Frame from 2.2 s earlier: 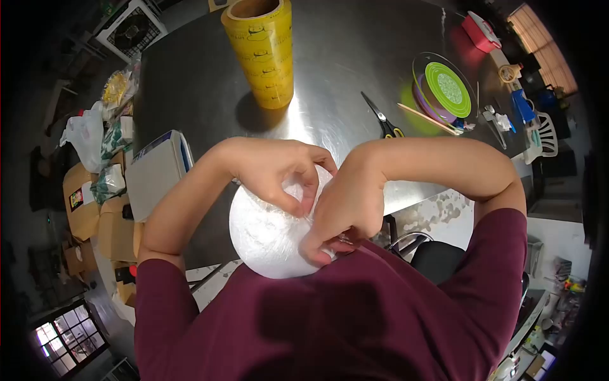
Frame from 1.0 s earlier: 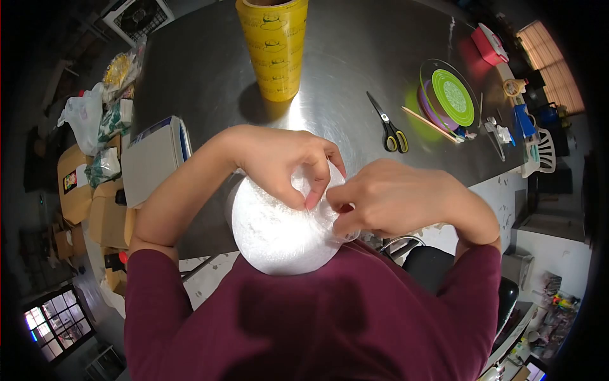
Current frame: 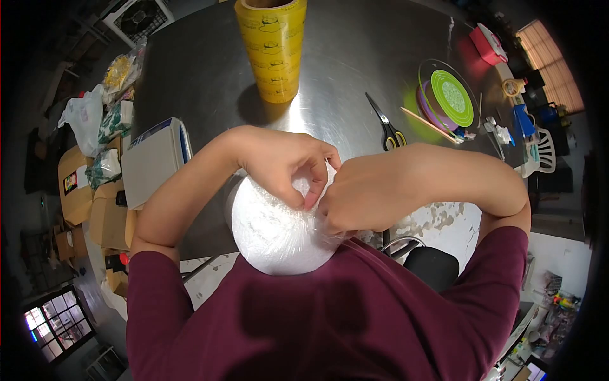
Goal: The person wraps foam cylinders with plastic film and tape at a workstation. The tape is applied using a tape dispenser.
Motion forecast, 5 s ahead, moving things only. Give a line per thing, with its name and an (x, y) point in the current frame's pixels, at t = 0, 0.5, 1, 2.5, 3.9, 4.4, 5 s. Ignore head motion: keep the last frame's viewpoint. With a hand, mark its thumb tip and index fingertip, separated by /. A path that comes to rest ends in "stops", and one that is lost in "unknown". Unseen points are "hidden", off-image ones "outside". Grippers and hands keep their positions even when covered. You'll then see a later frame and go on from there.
white foam cylinder wrapped in plastic film: (285, 219) (289, 220) (290, 220) (286, 221) (268, 217) (267, 220) (281, 219)
left hand: (296, 209)/(308, 202) (293, 210)/(300, 205) (295, 209)/(303, 206) (277, 82)/(348, 112) (276, 183)/(279, 196) (274, 199)/(273, 201) (271, 221)/(270, 216)
right hand: (364, 224)/(361, 220) (364, 215)/(364, 209) (352, 222)/(356, 210) (256, 207)/(259, 154) (278, 239)/(281, 234) (316, 213)/(314, 219) (311, 173)/(317, 170)

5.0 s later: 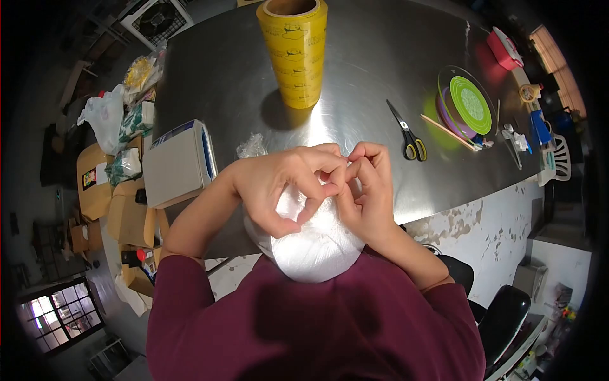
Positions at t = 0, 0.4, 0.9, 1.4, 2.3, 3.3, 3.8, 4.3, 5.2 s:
left hand: (295, 226)/(294, 221) (288, 223)/(291, 219) (289, 222)/(300, 217) (293, 222)/(300, 219) (293, 218)/(300, 212) (297, 216)/(304, 212) (298, 215)/(305, 211) (300, 217)/(307, 213) (300, 214)/(310, 206)
right hand: (334, 180)/(340, 177) (336, 240)/(333, 228) (335, 230)/(339, 227) (343, 221)/(347, 218) (345, 224)/(343, 216) (329, 223)/(327, 217) (337, 222)/(334, 213) (336, 227)/(334, 217) (350, 215)/(352, 207)

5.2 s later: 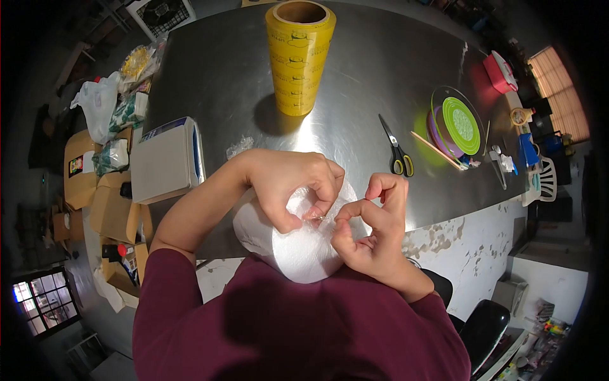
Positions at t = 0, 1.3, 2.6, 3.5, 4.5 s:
left hand: (291, 222)/(302, 215) (296, 221)/(306, 214) (301, 225)/(307, 208) (305, 229)/(329, 210) (304, 219)/(362, 141)
right hand: (341, 227)/(343, 219) (347, 225)/(338, 231) (350, 210)/(341, 212) (343, 229)/(344, 217) (323, 177)/(333, 177)

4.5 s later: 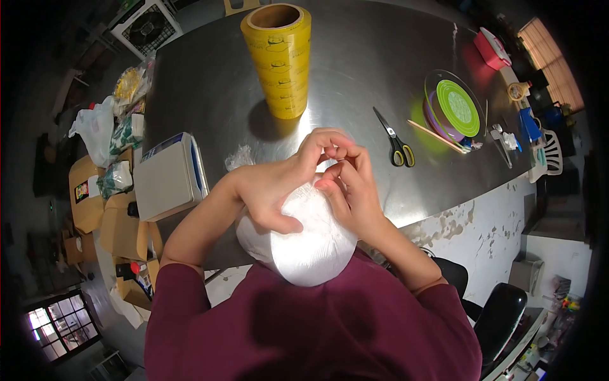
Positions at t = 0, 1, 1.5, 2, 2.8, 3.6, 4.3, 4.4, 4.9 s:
white foam cylinder wrapped in plastic film: (300, 227) (309, 228) (300, 231) (311, 235) (311, 233) (325, 208) (309, 144) (307, 140) (317, 149)
left hand: (299, 224)/(347, 140) (310, 188)/(339, 135) (309, 211)/(349, 150) (312, 204)/(360, 165) (333, 203)/(361, 159) (266, 221)/(278, 227) (256, 153)/(287, 142) (258, 152)/(283, 142) (254, 143)/(305, 136)
right hand: (315, 179)/(326, 178) (301, 269)/(281, 219) (328, 243)/(326, 199) (334, 203)/(334, 178) (334, 194)/(328, 173) (347, 225)/(363, 170) (322, 202)/(384, 117) (350, 190)/(378, 122) (356, 155)/(379, 113)

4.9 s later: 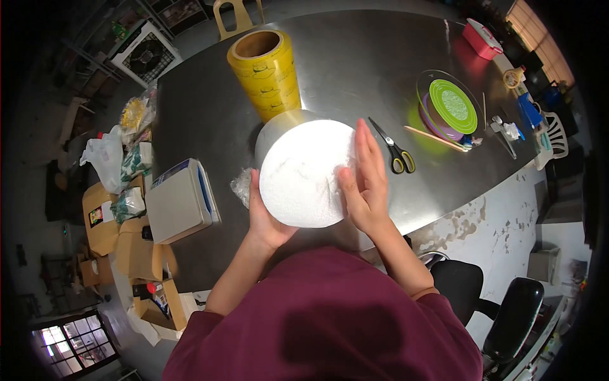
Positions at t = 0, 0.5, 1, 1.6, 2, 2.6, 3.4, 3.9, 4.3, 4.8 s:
white foam cylinder wrapped in plastic film: (306, 169) (307, 172) (308, 170) (311, 172) (308, 172) (303, 169) (322, 184) (317, 194) stops
left hand: (249, 168)/(297, 156) (251, 171)/(297, 158) (256, 176)/(293, 166) (259, 169)/(300, 165) (261, 170)/(302, 164) (248, 171)/(288, 161) (318, 233)/(273, 170) (315, 236)/(274, 177) (318, 229)/(274, 179) (317, 230)/(275, 178)
right hand: (342, 170)/(359, 128) (321, 193)/(366, 130) (317, 178)/(354, 134) (320, 145)/(341, 135) (319, 160)/(335, 121) (306, 186)/(343, 129) (373, 171)/(345, 163) (362, 183)/(362, 170) (295, 205)/(305, 193) (312, 192)/(323, 194)

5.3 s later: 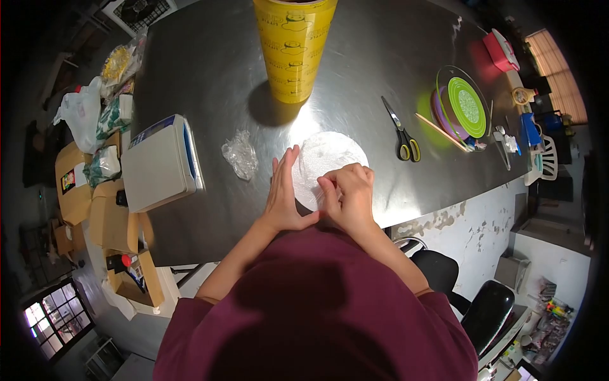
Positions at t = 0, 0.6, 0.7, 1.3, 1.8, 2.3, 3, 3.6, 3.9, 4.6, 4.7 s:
left hand: (322, 212)/(288, 150) (324, 206)/(307, 156) (321, 197)/(307, 155) (322, 201)/(309, 166) (328, 201)/(309, 168) (327, 202)/(323, 165) (340, 193)/(328, 155) (349, 208)/(328, 156) (348, 210)/(332, 157) (346, 208)/(339, 169) (345, 206)/(339, 173)
right hand: (321, 182)/(325, 183) (336, 173)/(338, 178) (335, 173)/(337, 178) (329, 168)/(334, 167) (322, 148)/(326, 148) (331, 141)/(336, 139) (334, 139)/(332, 137) (351, 189)/(356, 187) (347, 196)/(352, 193) (314, 191)/(321, 184) (313, 187)/(321, 181)

